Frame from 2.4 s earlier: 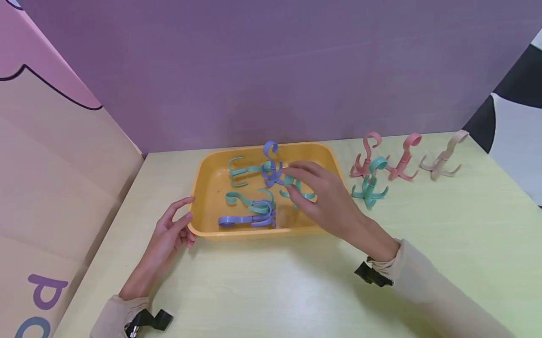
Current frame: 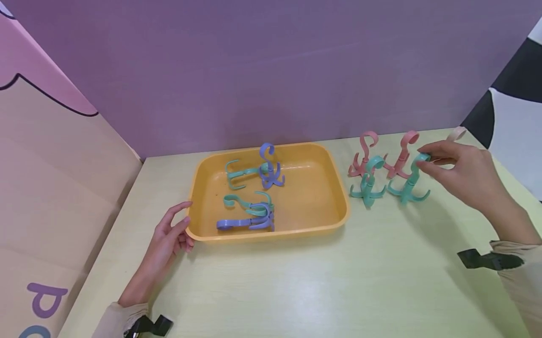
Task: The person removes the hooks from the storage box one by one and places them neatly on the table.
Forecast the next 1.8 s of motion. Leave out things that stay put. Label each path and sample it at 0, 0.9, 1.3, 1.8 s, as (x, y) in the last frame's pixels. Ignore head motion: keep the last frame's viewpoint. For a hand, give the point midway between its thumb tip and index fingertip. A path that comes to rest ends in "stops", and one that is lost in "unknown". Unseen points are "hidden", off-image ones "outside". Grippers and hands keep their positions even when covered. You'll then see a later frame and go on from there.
right hand: (423, 159) (428, 156) (425, 154) (360, 176)

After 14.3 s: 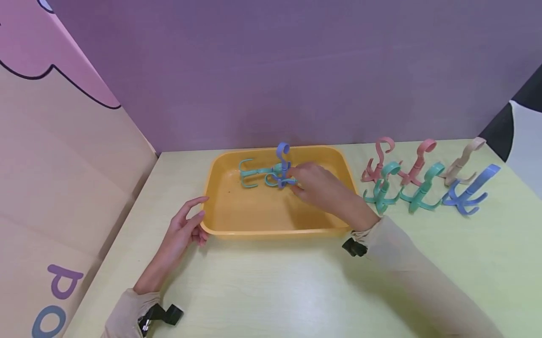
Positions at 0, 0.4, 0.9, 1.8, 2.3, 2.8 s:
teal plastic hook: (290, 181) (290, 181) (299, 182) (308, 174) (301, 178) (317, 182)
right hand: (297, 184) (277, 186) (278, 189) (285, 185) (301, 177) (317, 167)

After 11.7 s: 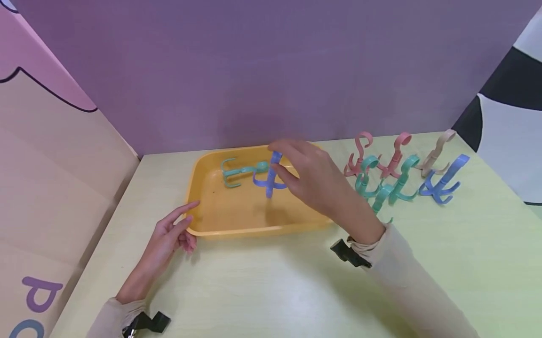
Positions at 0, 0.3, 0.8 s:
blue plastic hook: (272, 175) (277, 184) (294, 189)
right hand: (282, 160) (288, 169) (306, 176)

